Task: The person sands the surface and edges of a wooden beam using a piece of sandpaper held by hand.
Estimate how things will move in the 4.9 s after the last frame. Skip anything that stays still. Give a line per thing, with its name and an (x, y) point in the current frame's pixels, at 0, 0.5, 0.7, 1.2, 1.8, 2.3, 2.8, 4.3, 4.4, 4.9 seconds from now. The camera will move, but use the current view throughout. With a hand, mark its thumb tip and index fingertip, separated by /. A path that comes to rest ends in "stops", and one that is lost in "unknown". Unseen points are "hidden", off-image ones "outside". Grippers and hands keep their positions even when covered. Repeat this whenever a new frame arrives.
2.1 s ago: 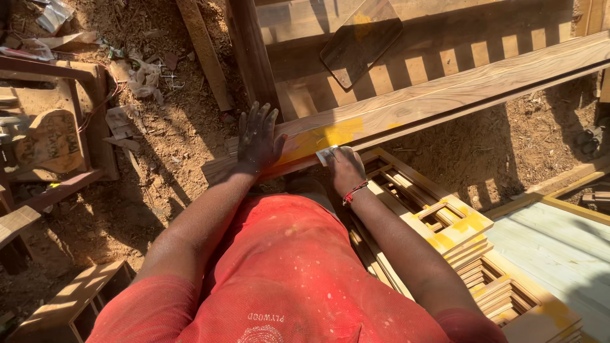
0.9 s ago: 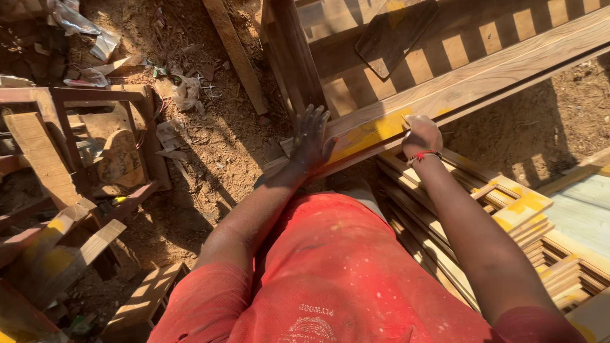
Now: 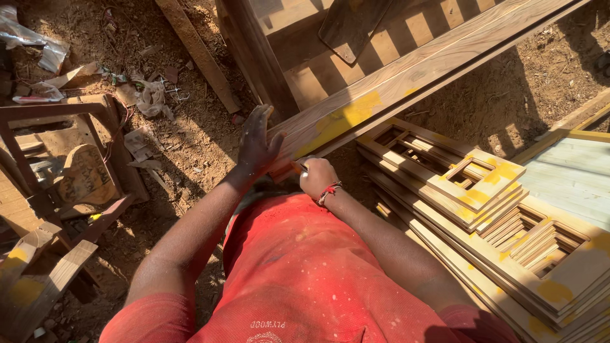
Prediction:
small metal scraper with yellow putty: (301, 168) (377, 171) (388, 191) (376, 182) (315, 141) (290, 152) (310, 146) (357, 186) (358, 180) (368, 150)
left hand: (283, 133)/(269, 107) (323, 123)/(323, 76) (359, 96)/(360, 49) (332, 87)/(331, 51) (230, 110)/(213, 97) (210, 115)/(193, 106) (230, 115)/(217, 100) (340, 132)/(356, 84) (337, 133)/(354, 83) (320, 133)/(317, 91)
right hand: (306, 172)/(299, 167) (380, 175)/(379, 164) (392, 196)/(392, 187) (378, 187)/(376, 175) (320, 146)/(315, 131) (288, 169)/(289, 152) (313, 156)/(309, 145) (357, 192)/(359, 179) (360, 186)/(361, 172) (369, 155)/(369, 144)

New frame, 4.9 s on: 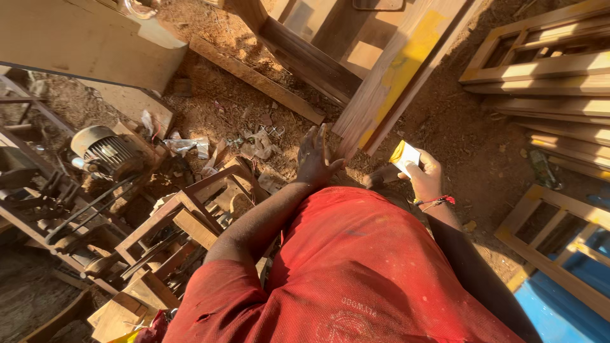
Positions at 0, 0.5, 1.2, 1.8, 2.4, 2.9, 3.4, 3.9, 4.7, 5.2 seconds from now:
small metal scraper with yellow putty: (405, 157) (378, 162) (367, 120) (383, 118) (370, 134) (389, 111) (362, 152) (455, 129) (534, 106) (572, 43)
left hand: (343, 162)/(323, 126) (332, 140)/(331, 137) (323, 175)/(320, 176) (304, 162)/(303, 159) (306, 159)/(306, 156) (310, 162)/(309, 162) (312, 150)/(314, 147) (354, 130)/(321, 114) (467, 53)/(486, 14) (449, 24)/outside
right hand: (408, 162)/(405, 149) (384, 170)/(378, 156) (381, 125)/(364, 113) (394, 128)/(391, 119) (378, 134)/(375, 132) (394, 109)/(391, 110) (373, 154)/(359, 146) (463, 136)/(459, 123) (542, 113)/(538, 98) (574, 54)/(569, 43)

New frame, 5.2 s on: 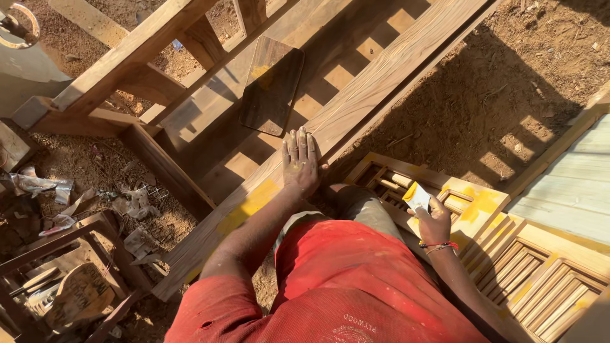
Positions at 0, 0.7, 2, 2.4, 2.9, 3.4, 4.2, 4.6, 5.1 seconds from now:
small metal scraper with yellow putty: (417, 198) (429, 109) (331, 166) (333, 158) (332, 159) (327, 170) (337, 150) (319, 183) (348, 141)
left hand: (326, 166)/(308, 135) (368, 142)/(353, 118) (283, 190)/(266, 170) (290, 177)/(274, 158) (284, 175)/(268, 161) (287, 176)/(273, 161) (279, 178)/(265, 163) stops
right hand: (417, 208)/(415, 197) (437, 114)/(426, 100) (347, 176)/(331, 168) (351, 171)/(334, 162) (346, 170)/(332, 161) (337, 183)/(325, 176) (342, 157)/(340, 152) (326, 190)/(319, 186) (361, 150)/(346, 140)

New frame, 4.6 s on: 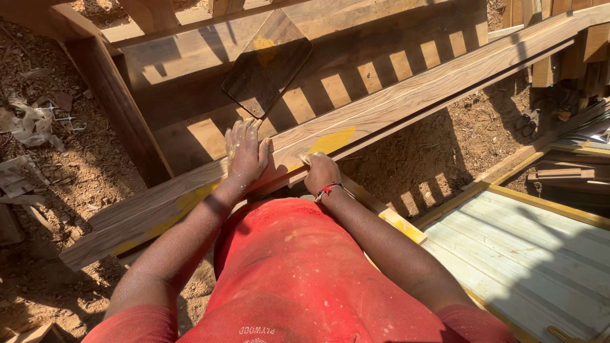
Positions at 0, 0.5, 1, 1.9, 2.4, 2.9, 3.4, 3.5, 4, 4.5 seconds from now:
small metal scraper with yellow putty: (307, 159) (348, 129) (350, 120) (314, 161) (307, 141) (295, 173) (307, 161) (321, 143) (287, 165) (339, 140)
left hand: (268, 141)/(257, 120) (270, 144)/(260, 123) (283, 140)/(282, 122) (269, 140)/(268, 125) (268, 143)/(266, 128) (266, 145)/(264, 131) (267, 148)/(264, 136) (266, 149)/(264, 136) (264, 150)/(262, 137) (269, 149)/(267, 135)
right hand: (311, 169)/(305, 162) (355, 143)/(347, 128) (357, 131)/(353, 124) (320, 175)/(315, 166) (317, 151)/(312, 145) (308, 180)/(302, 179) (322, 171)/(313, 164) (334, 152)/(325, 144) (294, 181)/(294, 172) (351, 152)/(343, 141)

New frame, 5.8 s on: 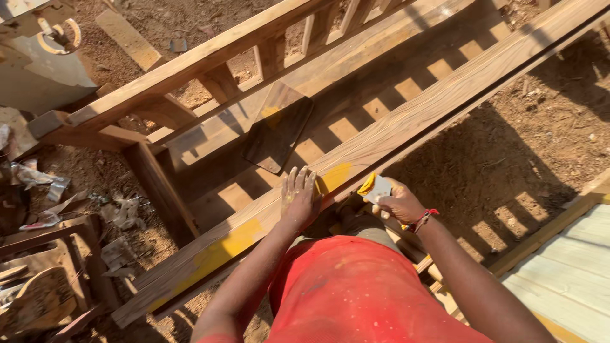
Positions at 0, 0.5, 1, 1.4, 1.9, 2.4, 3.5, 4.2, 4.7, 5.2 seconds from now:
small metal scraper with yellow putty: (376, 188) (455, 158) (487, 133) (461, 122) (461, 110) (477, 102) (468, 127) (452, 121) (458, 116) (486, 96)
left hand: (321, 196)/(312, 172) (383, 164)/(367, 136) (414, 140)/(393, 118) (425, 122)/(419, 106) (418, 109)/(422, 96) (419, 108)/(424, 95) (422, 108)/(426, 100) stops
right hand: (379, 198)/(371, 183) (476, 148)/(449, 150) (506, 129)/(478, 124) (458, 126)/(458, 117) (457, 130)/(461, 115) (485, 113)/(481, 103) (478, 134)/(473, 125) (464, 128)/(455, 125) (472, 132)/(460, 114) (495, 103)/(492, 99)

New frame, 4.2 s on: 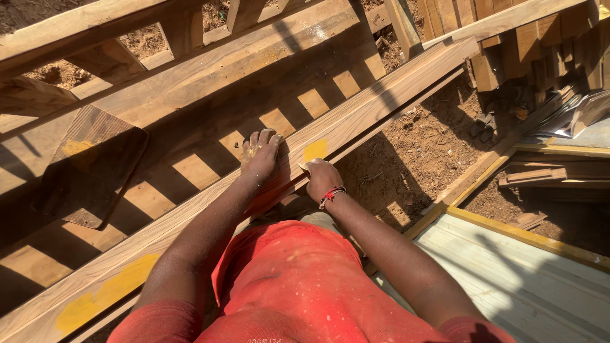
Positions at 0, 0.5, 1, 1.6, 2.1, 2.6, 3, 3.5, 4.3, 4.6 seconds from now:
small metal scraper with yellow putty: (305, 167) (315, 157) (340, 138) (296, 166) (369, 160) (425, 210) (437, 190) (469, 180) (457, 90) (456, 66)
left hand: (275, 148)/(280, 137) (270, 155)/(276, 140) (272, 153)/(278, 140) (271, 150)/(276, 136) (279, 177)/(265, 148) (373, 142)/(356, 115) (387, 137)/(368, 110) (435, 95)/(430, 66) (360, 122)/(337, 106) (352, 140)/(322, 145)
right hand: (316, 176)/(308, 171) (328, 174)/(315, 156) (348, 148)/(345, 142) (306, 179)/(302, 174) (375, 166)/(369, 155) (427, 211)/(423, 204) (441, 193)/(437, 184) (471, 182)/(468, 180) (461, 90)/(456, 83) (462, 69)/(455, 61)

